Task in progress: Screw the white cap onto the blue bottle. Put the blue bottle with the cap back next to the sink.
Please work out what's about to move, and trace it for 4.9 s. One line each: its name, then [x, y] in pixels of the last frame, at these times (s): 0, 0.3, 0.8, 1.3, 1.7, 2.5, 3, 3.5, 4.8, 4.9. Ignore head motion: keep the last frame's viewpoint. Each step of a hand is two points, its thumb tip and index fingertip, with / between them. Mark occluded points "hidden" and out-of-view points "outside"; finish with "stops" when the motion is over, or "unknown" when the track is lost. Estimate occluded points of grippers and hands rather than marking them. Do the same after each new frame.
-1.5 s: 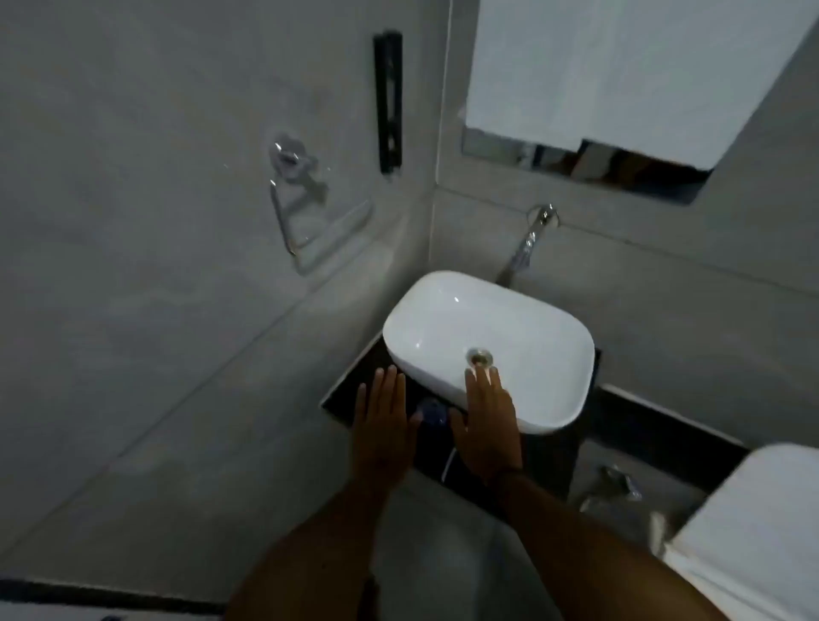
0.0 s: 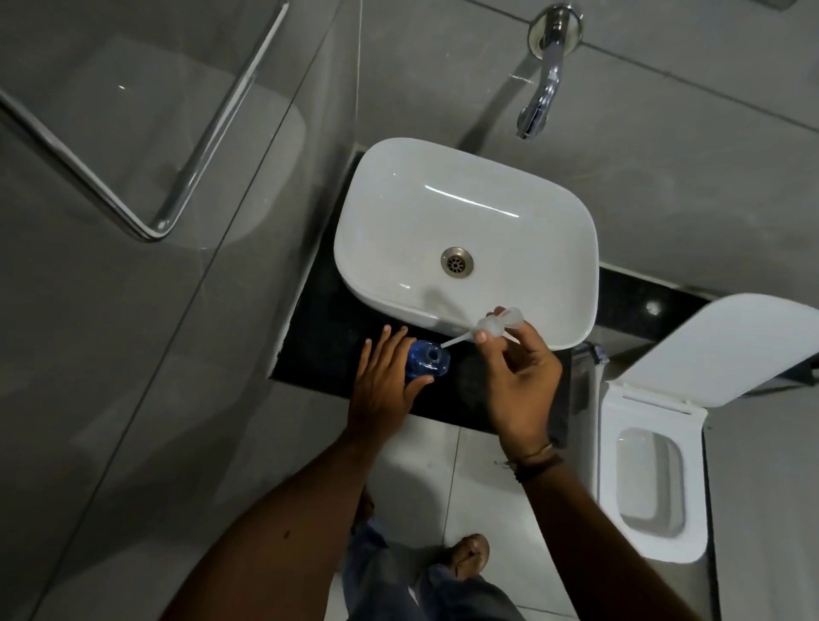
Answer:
white pump cap with tube: [494, 325] [470, 336] [435, 351] stops
right hand: [484, 336]/[492, 316] [460, 348]/[463, 335] [428, 360]/[435, 342] [418, 363]/[436, 357] [415, 375]/[447, 362] [430, 368]/[435, 349] [430, 385]/[445, 331] [442, 369]/[434, 338] [443, 385]/[449, 348] [442, 382]/[448, 347]

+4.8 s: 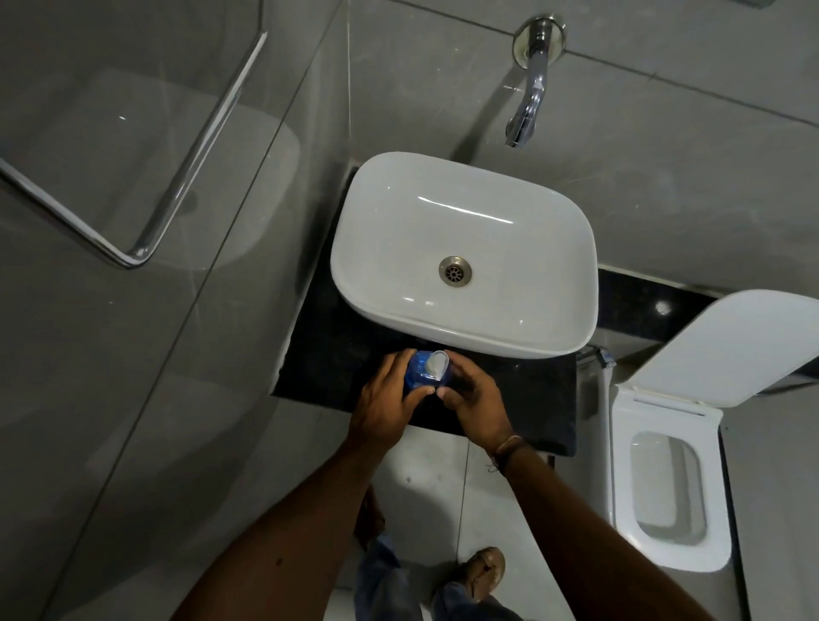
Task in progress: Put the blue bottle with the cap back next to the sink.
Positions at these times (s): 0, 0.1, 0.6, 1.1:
blue bottle: [426, 371] [426, 371] [358, 352] [340, 351]
white pump cap with tube: [436, 365] [436, 364] [363, 341] [343, 341]
left hand: [428, 384]/[412, 351] [427, 383]/[411, 349] [361, 363]/[342, 332] [337, 359]/[320, 333]
right hand: [445, 395]/[449, 358] [443, 392]/[448, 356] [376, 372]/[379, 335] [352, 366]/[360, 336]

